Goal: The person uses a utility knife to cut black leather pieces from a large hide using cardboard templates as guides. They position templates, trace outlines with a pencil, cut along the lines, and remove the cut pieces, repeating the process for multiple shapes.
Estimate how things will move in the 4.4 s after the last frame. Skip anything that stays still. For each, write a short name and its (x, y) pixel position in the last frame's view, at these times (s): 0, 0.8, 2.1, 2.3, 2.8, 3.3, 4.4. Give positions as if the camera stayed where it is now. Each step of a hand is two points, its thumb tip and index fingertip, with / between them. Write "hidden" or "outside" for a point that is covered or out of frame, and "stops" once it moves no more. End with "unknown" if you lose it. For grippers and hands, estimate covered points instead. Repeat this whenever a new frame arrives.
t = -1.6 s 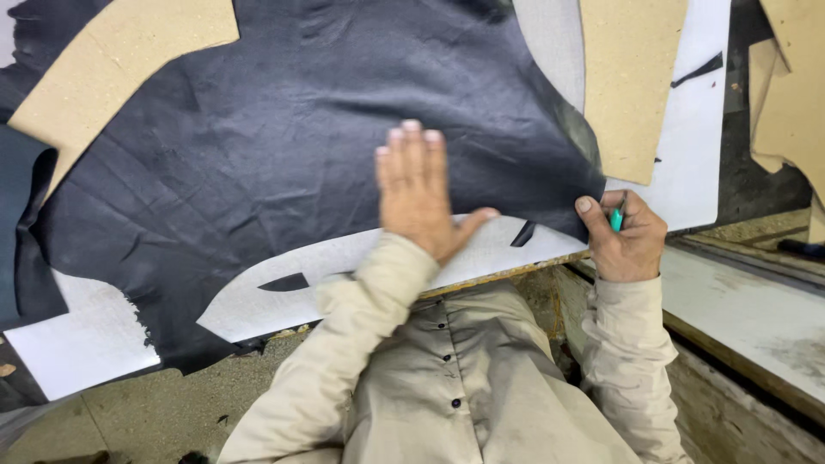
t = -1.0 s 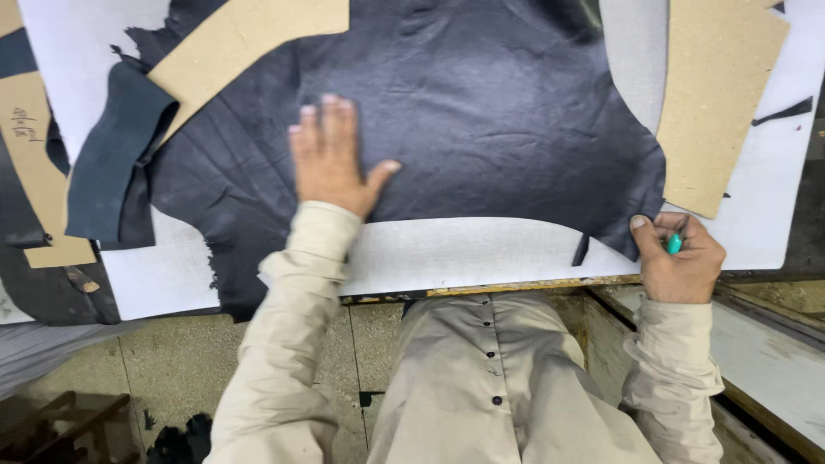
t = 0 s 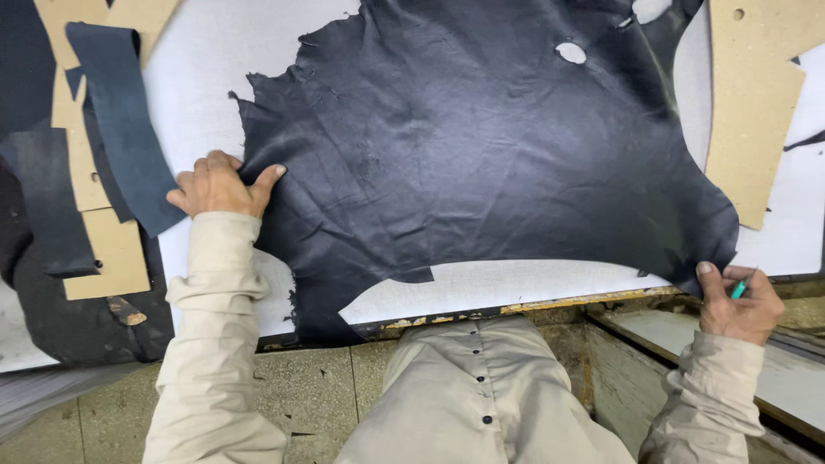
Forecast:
large black leather hide: (483, 148) (492, 186) (465, 185) (467, 172) stops
green utility knife: (739, 289) (728, 135) stops
curved dark teal leather strip: (129, 129) (119, 115) stops
left hand: (281, 172)/(235, 164) (486, 140)/(469, 68) (334, 167)/(295, 119) (334, 163)/(291, 112) (386, 192)/(348, 137) (400, 227)/(374, 172) (466, 190)/(426, 143)
right hand: (706, 269)/(718, 282) (521, 246)/(531, 192) (567, 194)/(632, 132) (595, 187)/(666, 130) (435, 334)/(435, 262) (571, 248)/(621, 198) (589, 253)/(605, 195)

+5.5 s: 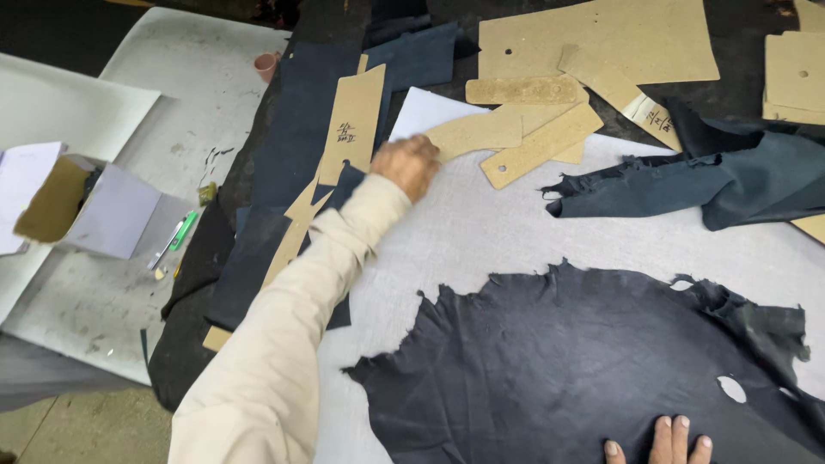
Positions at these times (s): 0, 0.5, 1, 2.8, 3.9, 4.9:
long curved cardboard template: (462, 134) (462, 134) (462, 134) (462, 134) (455, 154) (568, 135)
bunch of narrow cardboard templates: (541, 144) (541, 144) (541, 144) (541, 144) (560, 153) (659, 131)
folded dark teal leather piece: (412, 58) (427, 39) (501, 25) (472, 53) (464, 48) (464, 48)
cardboard strip with white tape: (625, 97) (625, 97) (625, 97) (625, 97) (616, 88) (751, 62)
left hand: (441, 165)/(440, 152) (420, 38)/(420, 31) (495, 39)/(495, 38) (433, 31)/outside (530, 184)/(498, 112) (625, 98)/(614, 79)

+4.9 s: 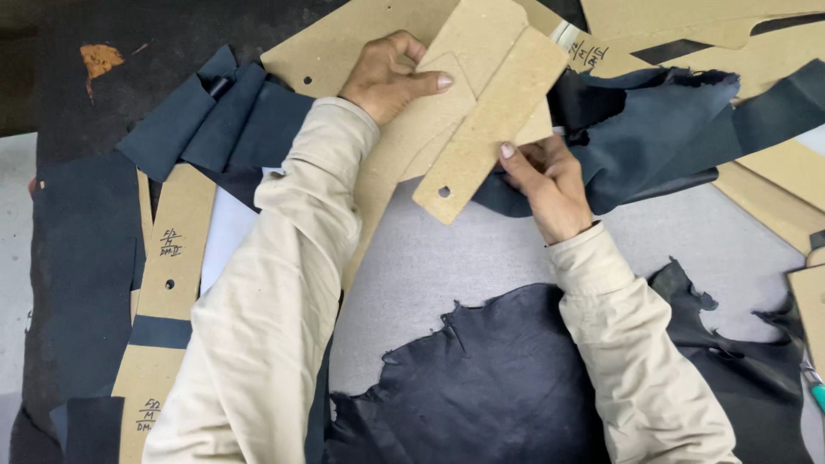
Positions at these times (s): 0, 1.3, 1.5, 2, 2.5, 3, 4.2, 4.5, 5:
large flared cardboard template: (361, 39) (361, 39) (361, 39) (337, 36) (310, 120) (701, 392) outside outside outside
long curved cardboard template: (384, 174) (164, 257) stops
short worn cardboard strip with rounded corners: hidden (361, 119) (368, 113) (304, 88) (281, 354) (249, 349) stops
bunch of narrow cardboard templates: (490, 119) (636, 82) (636, 82) (636, 82) (636, 82) hidden hidden hidden hidden
left hand: (446, 88)/(429, 68) (356, 145)/(350, 94) (367, 141)/(356, 89) (311, 71)/(284, 15) (292, 380)/(264, 322) (338, 402)/(292, 356) outside/(682, 435) outside outside
right hand: (505, 147)/(511, 127) (476, 69)/(473, 69) (462, 29)/(457, 37) (404, 5)/(394, 4) (458, 84)/(451, 90) outside/(753, 441) outside outside outside

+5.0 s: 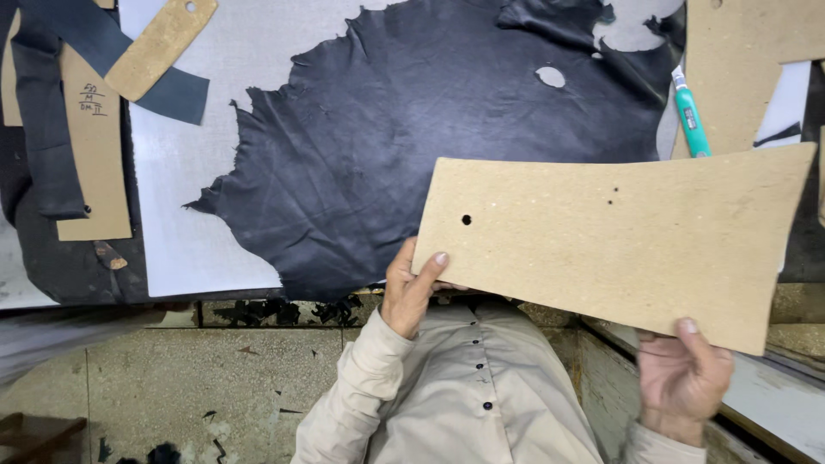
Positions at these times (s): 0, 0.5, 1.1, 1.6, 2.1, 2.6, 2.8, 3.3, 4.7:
large flared cardboard template: (612, 238) (511, 222) (725, 305) (718, 317) (690, 302) (726, 335) (684, 301) (624, 273) (464, 155)
left hand: (440, 254)/(446, 240) (425, 301)/(422, 276) (513, 200)/(507, 122) (510, 260)/(500, 172) (528, 186)/(528, 105) (586, 249)/(598, 163) (456, 139)/(429, 61) (411, 246)/(392, 169) (366, 181)/(365, 129)
right hand: (687, 332)/(708, 296) (519, 301)/(544, 268) (792, 440)/(800, 421) (815, 432)/(815, 415) (801, 387)/(813, 351) (801, 407)/(814, 364) (772, 372)/(783, 330) (682, 330)/(664, 327) (525, 232)/(530, 244)

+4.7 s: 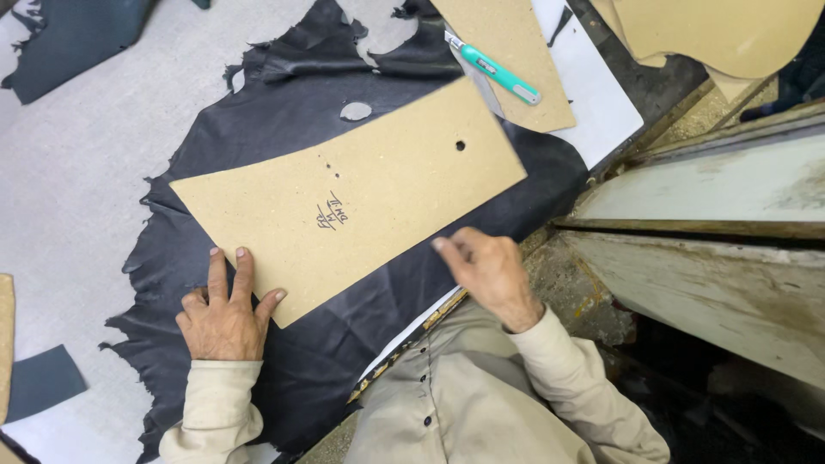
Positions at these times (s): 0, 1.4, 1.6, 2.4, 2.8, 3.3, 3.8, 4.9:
large flared cardboard template: (348, 200) (347, 197) (349, 197) (366, 165) (349, 198) stops
left hand: (282, 294)/(244, 255) (298, 324)/(250, 319) (297, 326)/(252, 320) (426, 294)/(411, 287) (303, 329)/(262, 319) (306, 313)/(278, 308) (309, 325)/(276, 318) (314, 323)/(296, 314)
right hand: (437, 239)/(450, 243) (508, 164)/(499, 152) (511, 164)/(502, 150) (511, 159)/(507, 146) (525, 161)/(515, 144) (515, 160)/(511, 146) stops

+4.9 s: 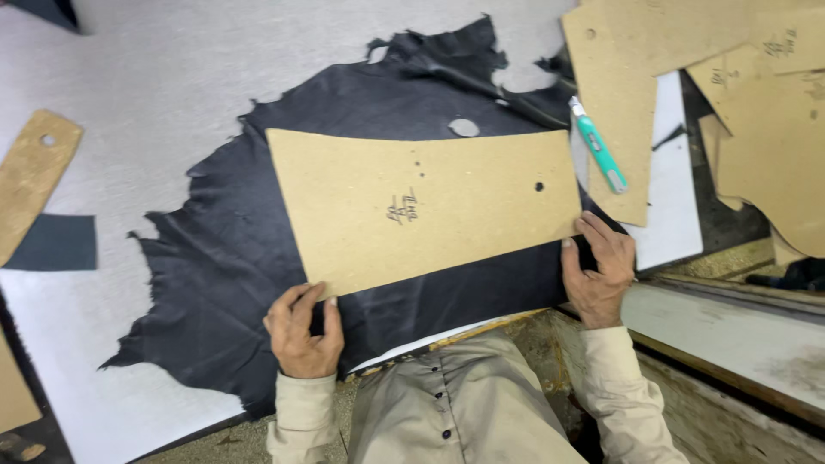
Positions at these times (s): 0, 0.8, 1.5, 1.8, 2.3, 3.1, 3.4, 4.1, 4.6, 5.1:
green utility knife: (598, 147) (619, 156) (488, 370) (564, 274) (610, 137) (565, 46) (536, 64) (509, 131) (410, 151) (586, 242)
tapered cardboard template with hole: (615, 110) (615, 110) (615, 110) (615, 110) (651, 82) (724, 19) stops
wide rounded cardboard template: (690, 28) (690, 28) (690, 28) (690, 28) (683, 33) outside stops
left hand: (328, 301)/(318, 286) (464, 358)/(424, 330) (476, 367)/(486, 353) (484, 341)/(474, 313) (443, 245)/(391, 221) (453, 242)/(400, 217) (460, 244)/(405, 218) (399, 227)/(337, 196) (398, 229)/(315, 189) (391, 293)/(335, 250)
right hand: (573, 240)/(582, 222) (644, 169)/(642, 164) (502, 395)/(481, 364) (558, 286)/(564, 260) (607, 148)/(639, 108) (559, 72)/(574, 37) (540, 85)/(555, 77) (505, 140)/(500, 117) (410, 163)/(406, 134) (563, 251)/(573, 213)

